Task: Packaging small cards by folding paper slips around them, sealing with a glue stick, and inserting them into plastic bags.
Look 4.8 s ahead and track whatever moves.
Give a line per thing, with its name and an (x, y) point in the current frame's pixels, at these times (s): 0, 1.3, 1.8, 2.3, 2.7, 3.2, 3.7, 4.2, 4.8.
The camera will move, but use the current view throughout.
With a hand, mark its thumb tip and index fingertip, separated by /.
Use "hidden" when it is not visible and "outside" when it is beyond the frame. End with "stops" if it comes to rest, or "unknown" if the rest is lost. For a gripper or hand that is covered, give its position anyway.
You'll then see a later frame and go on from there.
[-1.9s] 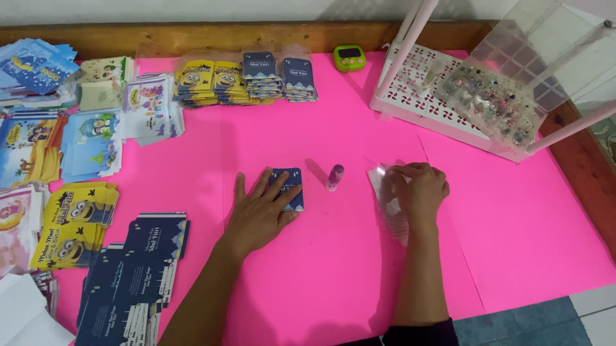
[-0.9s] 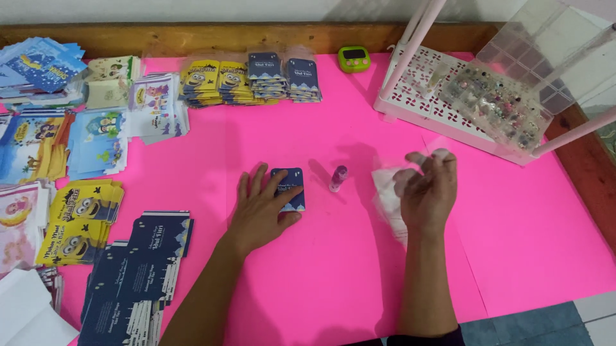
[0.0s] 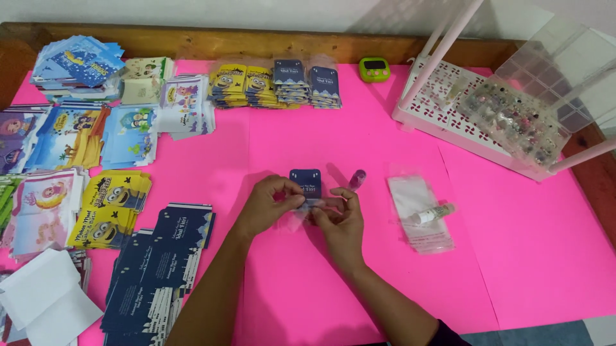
navy blue Idul Fitri card packet: (305, 187) (305, 187) (304, 189) (294, 192) (277, 170) (296, 185) (296, 186) (292, 186) (295, 201)
clear plastic bag: (300, 213) (322, 243) (324, 243) (326, 247) (316, 230) (317, 231) (317, 230) (319, 237) (328, 242)
left hand: (302, 202)/(302, 194) (303, 209)/(299, 210) (308, 207)/(307, 168) (293, 192)/(275, 147) (268, 169)/(262, 157) (290, 182)/(287, 172) (290, 184)/(290, 171) (289, 192)/(283, 191) (295, 205)/(292, 203)
right hand: (314, 210)/(333, 195) (311, 227)/(307, 211) (314, 230)/(317, 186) (319, 226)/(315, 190) (319, 223)/(314, 209) (316, 222)/(312, 212) (321, 221)/(320, 200) (321, 224)/(316, 215) (322, 215)/(321, 195)

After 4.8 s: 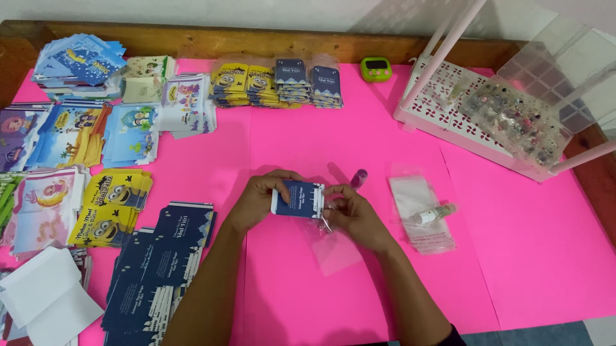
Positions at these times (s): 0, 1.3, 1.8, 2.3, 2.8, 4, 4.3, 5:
navy blue Idul Fitri card packet: (297, 199) (301, 203) (304, 204) (311, 213) (313, 223) stops
clear plastic bag: (330, 240) (325, 235) (317, 239) (313, 228) (313, 223) (315, 214) stops
left hand: (297, 203)/(294, 201) (290, 195)/(302, 173) (293, 184)/(295, 174) (304, 192)/(307, 191) (308, 195)/(308, 197) (306, 202)/(307, 192) (309, 208)/(309, 200) (309, 204)/(311, 195)
right hand: (324, 214)/(323, 193) (318, 214)/(314, 199) (310, 219)/(307, 200) (310, 217)/(311, 191) (310, 218)/(314, 186) (313, 214)/(313, 194) (312, 211)/(312, 190) (314, 208)/(317, 187)

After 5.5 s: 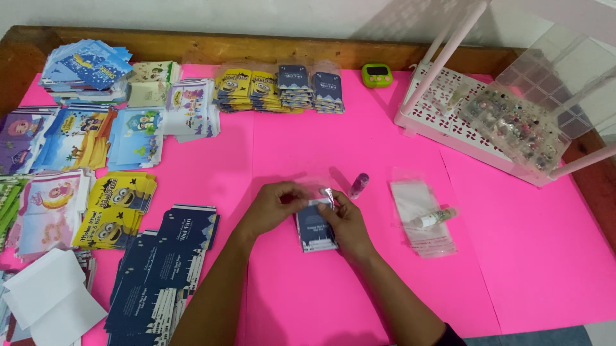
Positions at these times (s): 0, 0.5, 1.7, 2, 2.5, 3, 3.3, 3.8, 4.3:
navy blue Idul Fitri card packet: (317, 225) (288, 210) (304, 192) (304, 193) (310, 192) (316, 188) (314, 186) (322, 179) (306, 196)
clear plastic bag: (316, 216) (287, 206) (302, 182) (303, 184) (312, 182) (318, 178) (316, 175) (324, 170) (304, 186)
left hand: (309, 205)/(311, 197) (277, 186)/(280, 184) (288, 184)/(283, 163) (289, 182)/(289, 175) (299, 187)/(295, 178) (303, 196)/(299, 188) (303, 194)/(298, 189) (307, 201)/(307, 183) (303, 193)/(302, 186)
right hand: (317, 208)/(318, 190) (312, 209)/(297, 204) (318, 212)/(317, 198) (316, 212)/(316, 201) (313, 212)/(315, 205) (317, 206)/(320, 198) (318, 206)/(322, 196) (326, 202)/(330, 194) (317, 214)/(317, 203)

